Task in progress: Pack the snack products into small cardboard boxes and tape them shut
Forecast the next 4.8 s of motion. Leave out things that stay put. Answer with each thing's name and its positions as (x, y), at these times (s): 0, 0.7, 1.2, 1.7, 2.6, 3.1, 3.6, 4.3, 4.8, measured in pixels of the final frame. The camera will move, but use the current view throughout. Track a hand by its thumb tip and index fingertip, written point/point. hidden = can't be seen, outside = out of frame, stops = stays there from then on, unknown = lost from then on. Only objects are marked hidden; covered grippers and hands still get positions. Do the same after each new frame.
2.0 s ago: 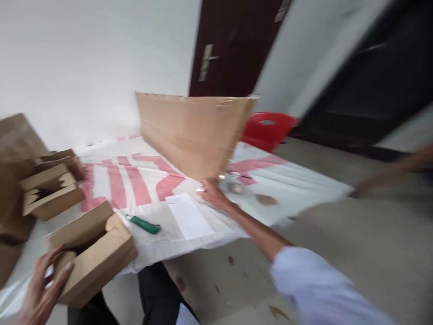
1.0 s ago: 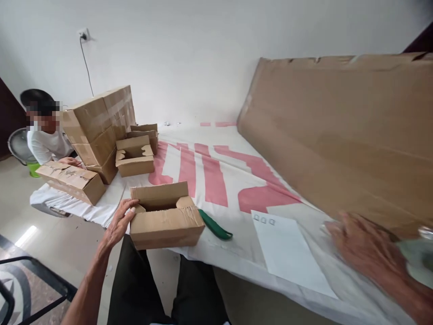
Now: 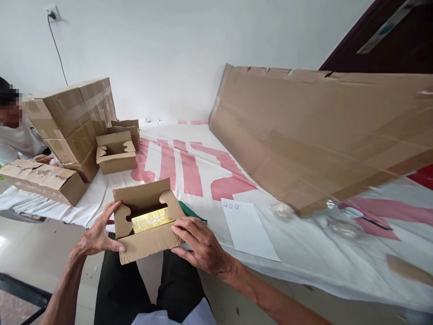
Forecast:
small cardboard box with torn flap: (146, 223) (149, 225) (154, 222) (159, 217) (159, 217) (159, 217) (159, 217) (159, 217) (162, 202)
yellow snack box: (151, 220) (148, 221) (145, 197) (141, 190) (138, 155) (138, 163) (139, 143) (121, 168) (118, 168)
left hand: (125, 247)/(122, 201) (128, 248)/(123, 202) (129, 235)/(116, 193) (124, 197)/(121, 181) (127, 166)/(128, 168) (129, 173)/(131, 176) (127, 157)/(127, 154) (118, 179)/(111, 172) (115, 175)/(111, 178)
right hand: (174, 244)/(168, 232) (156, 221)/(153, 216) (158, 194)/(149, 181) (150, 174)/(144, 166) (149, 154)/(147, 155) (149, 160)/(145, 164) (157, 142)/(150, 136) (165, 168)/(161, 159) (169, 193)/(167, 186)

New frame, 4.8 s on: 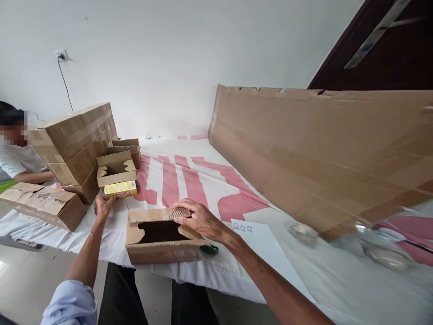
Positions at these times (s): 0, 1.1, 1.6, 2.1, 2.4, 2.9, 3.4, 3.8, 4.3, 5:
small cardboard box with torn flap: (163, 237) (164, 230) (165, 231) (165, 224) (152, 213) (128, 188) (116, 176) (121, 164) (123, 160) (123, 160)
yellow snack box: (120, 189) (124, 180) (124, 173) (124, 169) (124, 169) (124, 169) hidden hidden hidden hidden
green utility knife: (209, 249) (209, 249) (209, 249) (209, 249) (209, 249) (209, 249) (194, 232) (197, 236) (196, 234) (196, 239)
small open cardboard box: (116, 169) (121, 166) (121, 159) (122, 156) (122, 156) (122, 156) (122, 156) (129, 145) stops
left hand: (117, 195)/(113, 199) (126, 183)/(124, 187) (131, 176)/(128, 175) (130, 187)/(131, 179) (106, 229)/(101, 213) (135, 224)/(128, 215) (132, 189)/(124, 190) (133, 175)/(128, 177) unknown
right hand: (173, 219)/(170, 210) (188, 225)/(174, 214) (189, 223)/(175, 214) (186, 213)/(177, 210) (173, 198)/(171, 205) unknown

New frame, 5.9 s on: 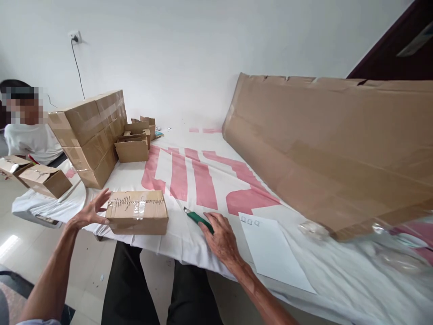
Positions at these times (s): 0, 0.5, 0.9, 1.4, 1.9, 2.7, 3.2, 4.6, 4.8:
small taped cardboard box: (137, 212) (158, 219) (170, 217) (171, 216) (172, 216) (177, 211) hidden (158, 217) (157, 218)
left hand: (110, 221)/(109, 187) (140, 237)/(124, 201) (156, 244)/(139, 199) (164, 247)/(147, 200) (176, 243)/(159, 197) (170, 232)/(159, 200) unknown
right hand: (201, 222)/(200, 215) (186, 215)/(183, 203) (191, 217)/(186, 206) (197, 213)/(191, 203) (160, 213)/(154, 213) (150, 215)/(149, 210) (263, 208)/(261, 211) (266, 217)/(263, 222) (234, 209)/(230, 213)

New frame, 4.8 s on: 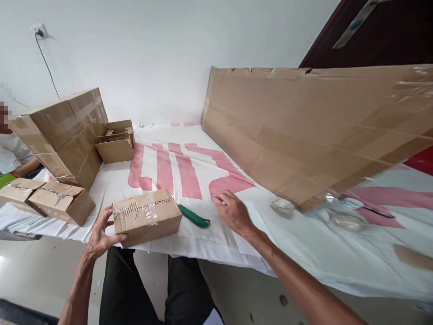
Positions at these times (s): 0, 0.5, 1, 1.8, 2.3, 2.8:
green utility knife: (193, 217) (190, 215) (200, 188) (158, 201) (196, 207) (200, 218)
right hand: (216, 198)/(213, 202) (196, 216)/(198, 214) (199, 193)/(199, 199) (161, 200)/(169, 206) (200, 210)/(199, 210) (155, 227)/(151, 223)

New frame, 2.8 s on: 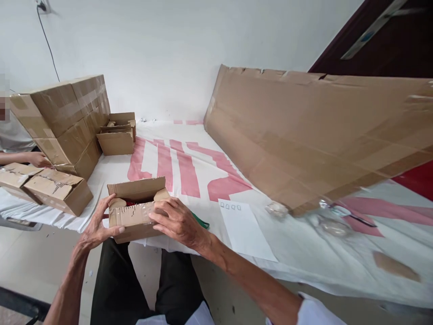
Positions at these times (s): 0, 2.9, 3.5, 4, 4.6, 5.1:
left hand: (124, 225)/(116, 195) (121, 213)/(113, 190) (119, 224)/(114, 194) (120, 230)/(112, 192) (116, 242)/(112, 197) (129, 225)/(114, 194)
right hand: (154, 221)/(150, 216) (281, 204)/(274, 204) (269, 201)/(268, 206) (217, 192)/(212, 187) (151, 215)/(152, 212) (165, 239)/(156, 234)

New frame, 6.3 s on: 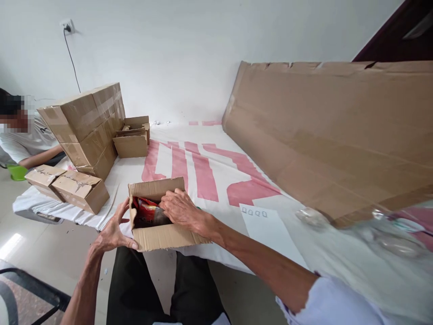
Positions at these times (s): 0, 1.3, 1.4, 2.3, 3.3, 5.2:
small taped cardboard box: (162, 217) (160, 213) (160, 213) (160, 213) (160, 213) (129, 166)
red snack packet: hidden (149, 163) (152, 166) (153, 159) (143, 141) hidden
left hand: (137, 247)/(129, 195) (128, 163)/(137, 170) (129, 165)/(136, 172) (127, 161)/(130, 167) (121, 155)/(118, 146) (141, 187)/(139, 182)

